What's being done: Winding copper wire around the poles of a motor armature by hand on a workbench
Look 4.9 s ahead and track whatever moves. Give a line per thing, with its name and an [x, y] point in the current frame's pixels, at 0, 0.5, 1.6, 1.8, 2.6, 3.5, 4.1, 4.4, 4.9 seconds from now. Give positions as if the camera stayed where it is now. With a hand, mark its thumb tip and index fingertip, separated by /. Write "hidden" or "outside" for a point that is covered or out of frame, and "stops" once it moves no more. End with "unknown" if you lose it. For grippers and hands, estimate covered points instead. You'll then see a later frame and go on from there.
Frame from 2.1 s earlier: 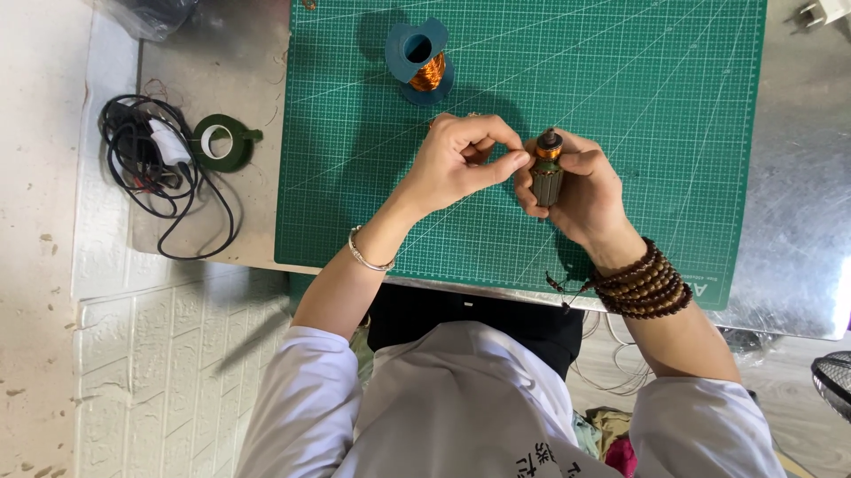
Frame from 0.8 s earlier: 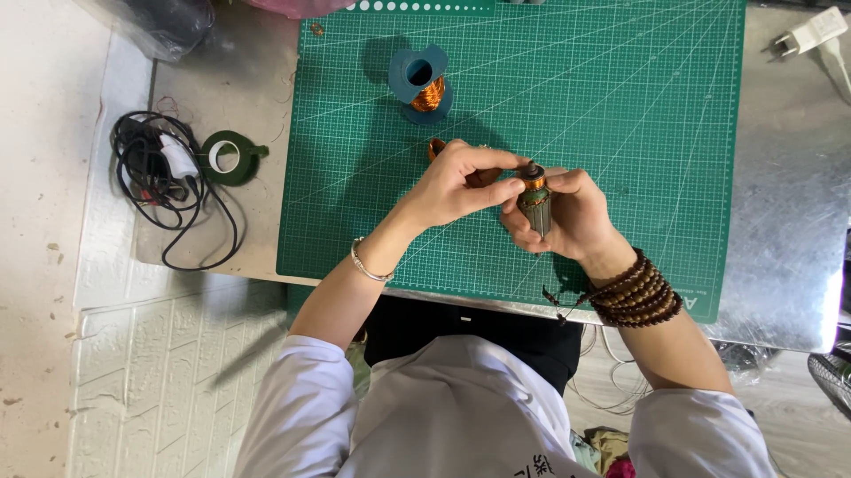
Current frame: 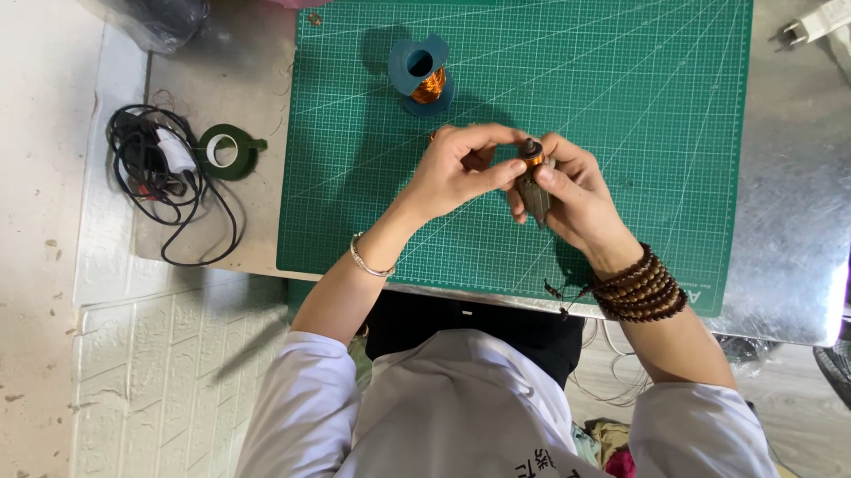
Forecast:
motor armature with copper commutator: [535, 183] [533, 184] [543, 184] [542, 184] [539, 184] [545, 188] [538, 201] [528, 178] [535, 180]
left hand: [525, 167]/[534, 142] [532, 174]/[541, 146] [530, 174]/[543, 147] [529, 174]/[542, 146] [525, 170]/[538, 145] [530, 177]/[542, 150] [531, 185]/[542, 158] [527, 165]/[532, 140] [530, 166]/[532, 142]
right hand: [538, 172]/[530, 172] [547, 170]/[520, 176] [557, 180]/[535, 175] [559, 177]/[534, 175] [550, 182]/[529, 177] [552, 182]/[521, 179] [550, 185]/[509, 202] [538, 168]/[509, 167] [541, 167]/[514, 173]

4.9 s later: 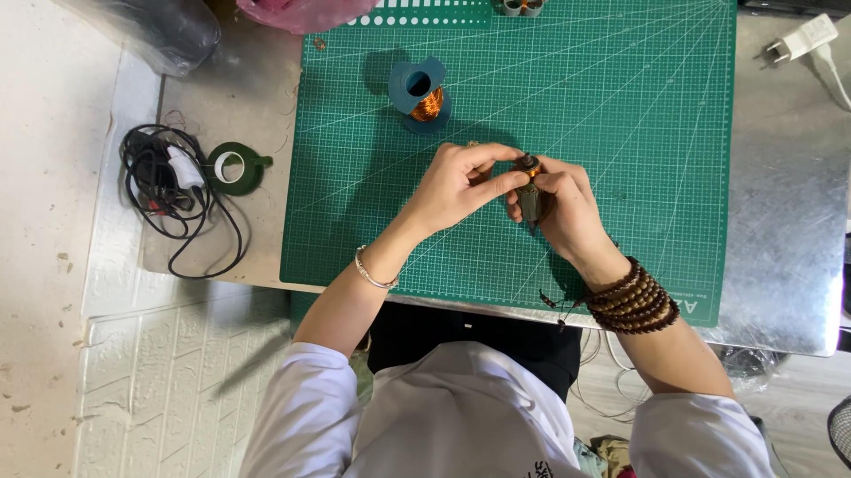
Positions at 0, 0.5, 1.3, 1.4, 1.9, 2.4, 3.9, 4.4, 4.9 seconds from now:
left hand: [524, 180]/[525, 157] [523, 178]/[530, 160] [524, 180]/[527, 167] [526, 181]/[533, 161] [528, 180]/[538, 163] [521, 172]/[525, 151] [510, 165]/[519, 159] [508, 171]/[509, 170] [509, 172]/[506, 170]
right hand: [534, 181]/[509, 187] [541, 186]/[502, 165] [547, 184]/[508, 189] [547, 187]/[510, 197] [539, 186]/[501, 194] [533, 174]/[510, 181] [526, 174]/[506, 172] [528, 176]/[506, 172] [525, 180]/[498, 173]

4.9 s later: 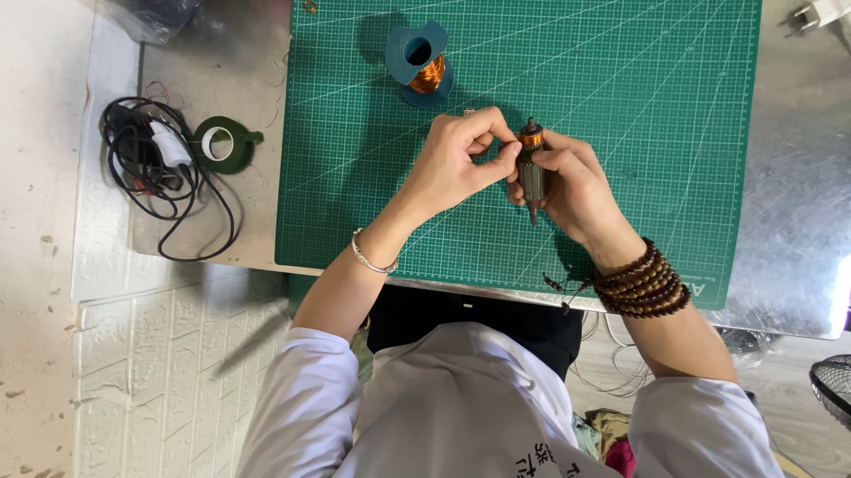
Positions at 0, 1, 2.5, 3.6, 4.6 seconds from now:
motor armature with copper commutator: [532, 170] [532, 168] [537, 176] [540, 186] [531, 175]
left hand: [515, 149]/[512, 147] [515, 157]/[516, 156] [520, 160]/[520, 157] [527, 175]/[542, 141] [528, 169]/[535, 138]
right hand: [532, 158]/[502, 150] [538, 158]/[504, 150] [545, 157]/[513, 160] [548, 168]/[520, 181] [536, 166]/[518, 171]

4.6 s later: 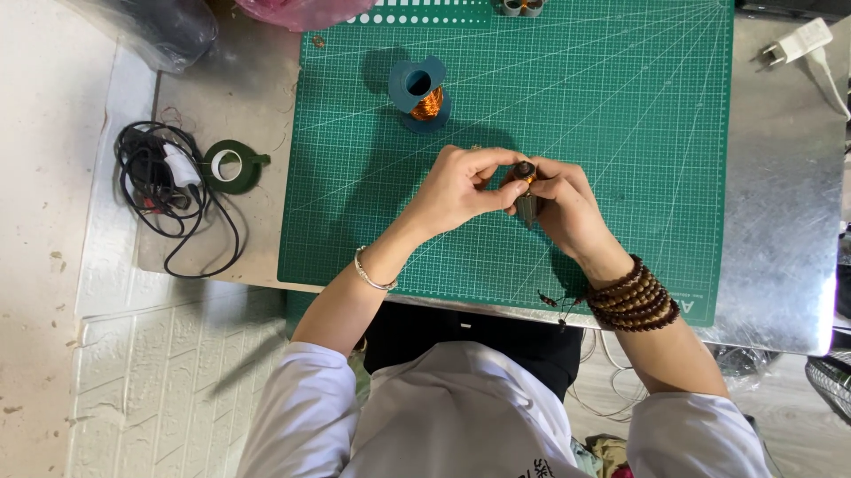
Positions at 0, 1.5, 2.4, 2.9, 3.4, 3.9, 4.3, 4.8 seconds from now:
motor armature with copper commutator: [525, 195] [529, 174] [531, 195] [522, 188] [529, 184] [531, 188] [537, 191] [539, 196]
left hand: [522, 189]/[528, 161] [532, 166]/[533, 139] [528, 184]/[525, 160] [517, 167]/[509, 147] [520, 163]/[521, 149] [519, 167]/[525, 154] [522, 174]/[531, 162] [528, 181]/[539, 162]
right hand: [530, 187]/[513, 191] [533, 155]/[503, 136] [535, 171]/[502, 160] [514, 180]/[512, 163] [529, 173]/[511, 169] [537, 177]/[508, 169] [546, 178]/[512, 170] [550, 178]/[509, 172]

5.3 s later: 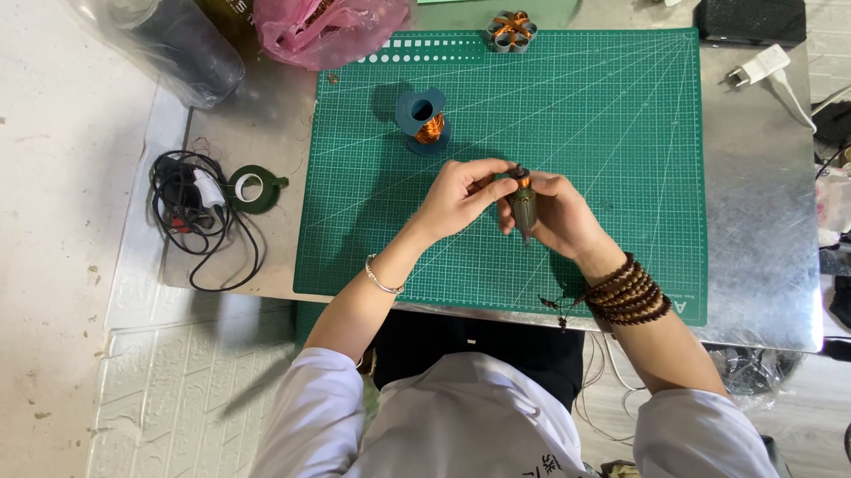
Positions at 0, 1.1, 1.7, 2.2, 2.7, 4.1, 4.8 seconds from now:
left hand: [516, 182]/[528, 173] [516, 182]/[519, 168] [514, 176]/[515, 170] [508, 181]/[510, 176] [509, 182]/[508, 178] [515, 193]/[515, 186] [513, 191]/[513, 184]
right hand: [534, 186]/[497, 185] [536, 182]/[508, 182] [534, 172]/[516, 177] [531, 181]/[515, 178] [533, 183]/[516, 178] [546, 190]/[520, 192] [543, 193]/[516, 193]

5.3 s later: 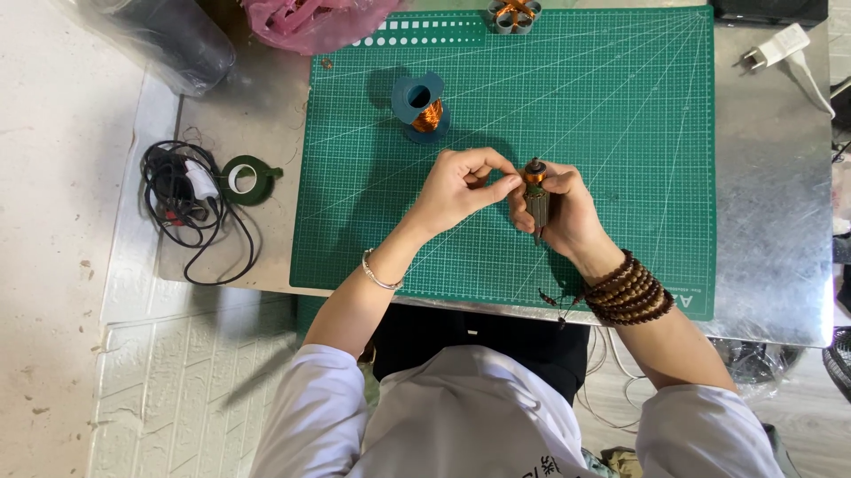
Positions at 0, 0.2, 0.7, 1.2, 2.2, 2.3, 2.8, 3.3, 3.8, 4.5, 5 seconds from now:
motor armature with copper commutator: [536, 198] [535, 200] [534, 215] [533, 215] [522, 179] [523, 180] [524, 186] [526, 190] stops
left hand: [515, 184]/[514, 178] [516, 184]/[517, 177] [519, 203]/[534, 175] [524, 206]/[540, 180] [510, 169]/[516, 149] [509, 171]/[515, 149] [512, 179]/[518, 155] stops
right hand: [545, 183]/[518, 187] [547, 186]/[516, 193] [546, 200]/[514, 226] [547, 197]/[508, 227] [521, 179]/[504, 170] [523, 179]/[505, 172] [533, 178]/[513, 182] [534, 180]/[519, 186] stops

